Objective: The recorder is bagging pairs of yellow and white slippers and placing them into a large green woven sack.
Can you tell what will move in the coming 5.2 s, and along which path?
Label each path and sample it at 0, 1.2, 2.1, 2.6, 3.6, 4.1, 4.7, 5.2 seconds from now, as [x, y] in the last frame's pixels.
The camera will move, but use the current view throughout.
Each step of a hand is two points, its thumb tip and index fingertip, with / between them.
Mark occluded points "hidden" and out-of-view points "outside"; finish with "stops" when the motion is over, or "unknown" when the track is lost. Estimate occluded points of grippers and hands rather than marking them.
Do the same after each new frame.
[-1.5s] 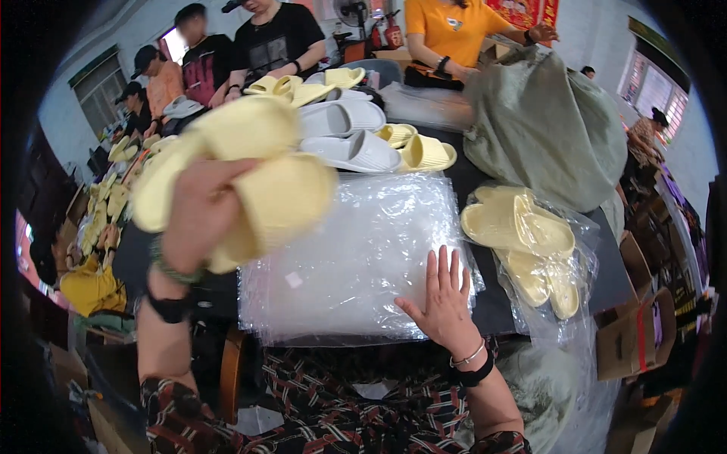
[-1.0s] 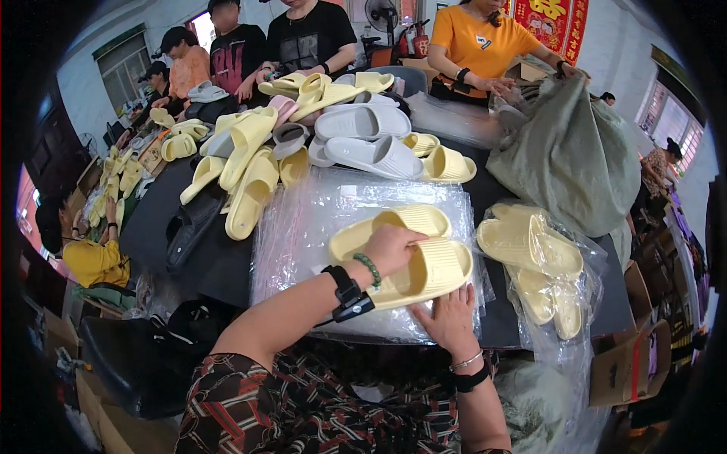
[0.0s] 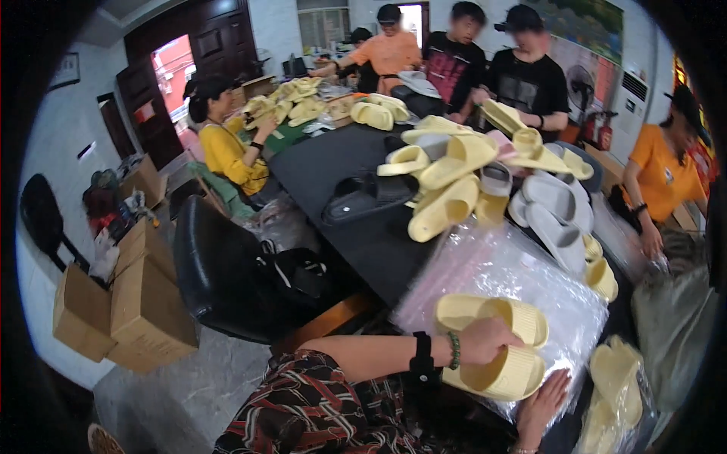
pair of yellow slippers: [492, 346] [344, 145] stops
yellow slipper: [403, 161] [407, 163] [378, 160] [376, 147] stops
yellow slipper: [444, 209] [444, 209] [444, 209] [408, 221] [379, 185] stops
left hand: [500, 345]/[521, 342] [414, 179]/[419, 156] [369, 197]/[371, 185] [413, 248]/[432, 232] [327, 215]/[296, 186] [339, 203]/[334, 186] [457, 396]/[492, 369] [448, 383]/[487, 361]
right hand: [536, 386]/[562, 371] [537, 388]/[563, 375] [533, 390]/[559, 376] [536, 390]/[562, 374] [534, 390]/[561, 375] [530, 388]/[558, 374] [545, 379]/[567, 363] [619, 427]/[651, 414]

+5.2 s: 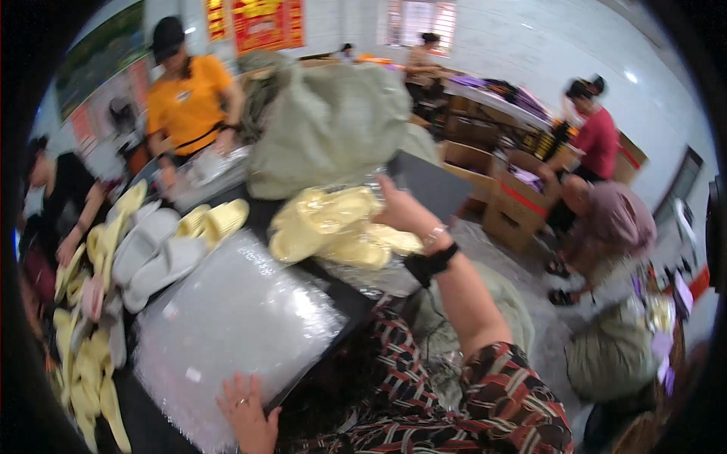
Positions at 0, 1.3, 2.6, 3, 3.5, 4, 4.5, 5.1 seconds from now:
pair of yellow slippers: [321, 220] [248, 311] [242, 312] [240, 318] [241, 324] [241, 324] [244, 325] [248, 325]
clear plastic bag: [335, 218] [242, 337] [232, 337] [233, 340] [234, 344] [238, 340] [239, 342] [248, 337]
left hand: [280, 413]/[256, 379] [290, 415]/[259, 385] [168, 372]/[177, 374] [178, 380]/[167, 369] [177, 394]/[152, 380] [176, 374]/[173, 363] [191, 386]/[196, 371] [249, 336]/[237, 288]
right hand: [375, 219]/[380, 175] [214, 235]/[214, 220] [300, 291]/[301, 279] [305, 297]/[297, 274] [310, 299]/[305, 275] [271, 295]/[265, 259] [324, 328]/[277, 270] [328, 324]/[282, 268]

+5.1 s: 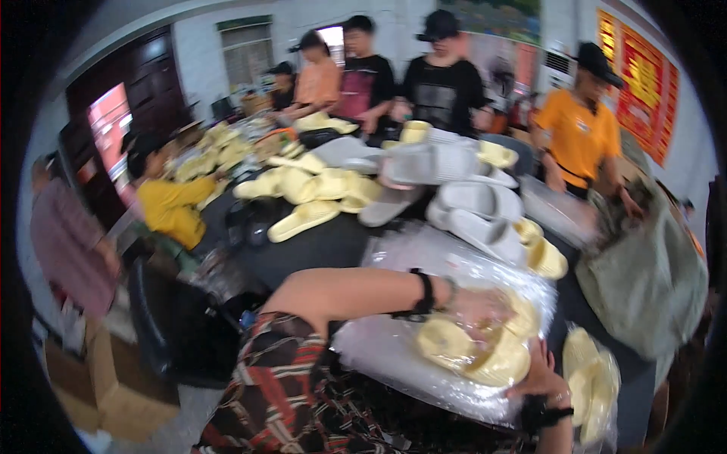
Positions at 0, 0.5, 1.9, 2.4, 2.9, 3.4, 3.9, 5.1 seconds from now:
pair of yellow slippers: [483, 338] [489, 337] [457, 254] [489, 322] [370, 267] [444, 340] [419, 336] [400, 294]
left hand: [479, 347]/[512, 314] [493, 334]/[497, 321] [450, 255]/[453, 246] [502, 314]/[495, 313] [375, 259]/[370, 258] [451, 338]/[447, 337] [420, 335]/[420, 326] [387, 289]/[396, 280]
right hand: [504, 401]/[533, 334] [513, 401]/[539, 338] [470, 384]/[509, 351] [476, 388]/[509, 372] [477, 388]/[511, 371] [480, 389]/[512, 370] [483, 389]/[515, 371] [486, 393]/[518, 375]

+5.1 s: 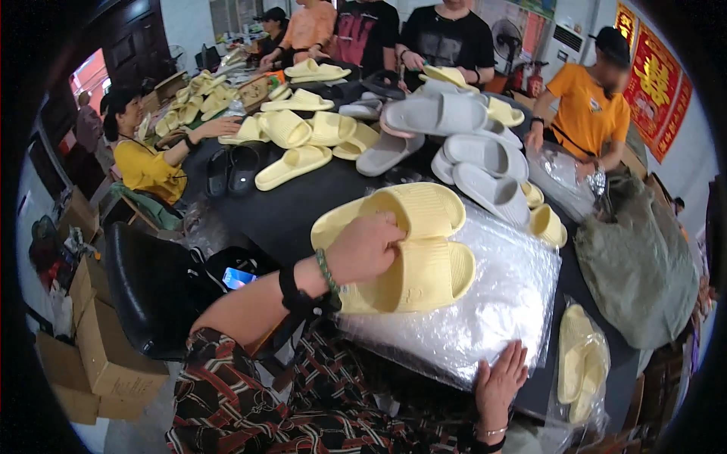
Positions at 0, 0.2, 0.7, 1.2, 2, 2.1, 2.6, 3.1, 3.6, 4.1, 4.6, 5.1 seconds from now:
pair of yellow slippers: [395, 247] [383, 161] [325, 73] stops
pair of yellow slippers: [580, 363] [580, 363] [580, 363] [580, 363] [580, 363] [580, 363] [592, 357] [598, 345] [463, 288] [469, 287] [475, 287] [475, 288]
clear plastic bag: [580, 377] [580, 377] [580, 377] [580, 377] [580, 377] [580, 377] [607, 369] [632, 331] [457, 289] [455, 290] [462, 291] [465, 288]
left hand: [388, 244]/[399, 235] [365, 143]/[375, 139] [411, 145]/[418, 126] [423, 382]/[451, 339] [414, 359]/[431, 317] [415, 358]/[431, 316] [428, 361]/[446, 322] [433, 365]/[451, 324] [430, 362]/[435, 334] [425, 363]/[433, 332] [423, 361]/[422, 329] [424, 360]/[424, 323]
right hand: [483, 362]/[515, 345] [483, 360]/[515, 343] [479, 363]/[512, 347] [477, 352]/[509, 337] [553, 450]/[602, 408] [551, 452]/[599, 409] [663, 358]/[658, 356] [693, 273]/[692, 252] [563, 281]/[567, 274] [512, 335]/[534, 315] [520, 336]/[552, 327] [518, 329]/[544, 267]

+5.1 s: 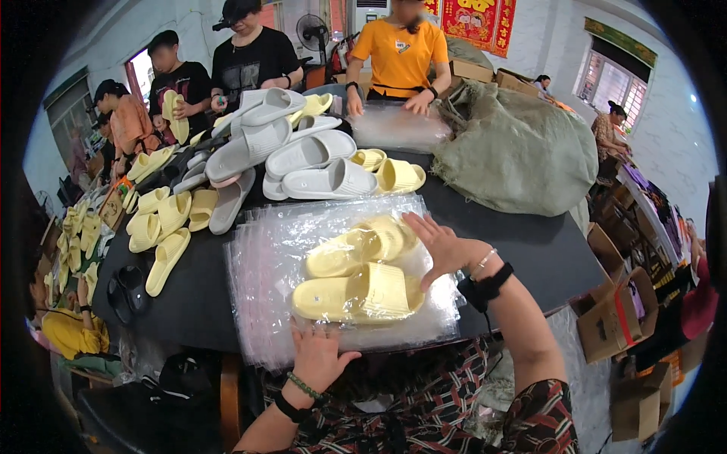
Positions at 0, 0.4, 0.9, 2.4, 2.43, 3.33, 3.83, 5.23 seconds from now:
pair of yellow slippers: [359, 270] [361, 275] [358, 273] [189, 267] [188, 263] [384, 242] [310, 239] [237, 293]
left hand: [358, 353]/[337, 324] [286, 343]/[281, 324] [270, 262]/[286, 247] [185, 266]/[182, 260] [182, 264]/[178, 258] [391, 243]/[386, 238] [313, 232]/[315, 225] [233, 288]/[229, 282]
right hand: [420, 278]/[407, 215] [431, 292]/[418, 222] [432, 302]/[421, 227] [408, 323]/[409, 270] [408, 324]/[410, 272] [395, 322]/[417, 276] [380, 317]/[409, 275] [407, 314]/[424, 283]

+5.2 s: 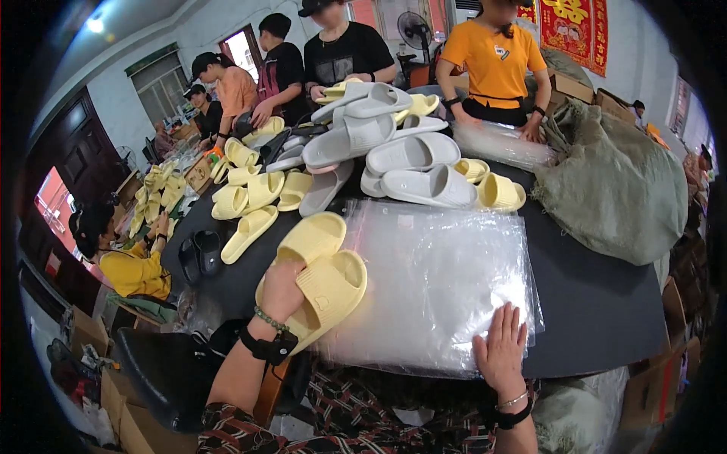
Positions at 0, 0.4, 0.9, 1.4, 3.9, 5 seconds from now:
pair of yellow slippers: [315, 279] [321, 135] hidden hidden hidden hidden
left hand: [312, 275]/[309, 268] [315, 118]/[312, 113] [400, 276]/[405, 238] [413, 314]/[417, 285] [407, 327]/[412, 302] [363, 309]/[370, 285]
right hand: [479, 338]/[503, 310] [475, 339]/[502, 312] [463, 330]/[490, 305] [464, 329]/[493, 303] outside [519, 427]/[520, 428]

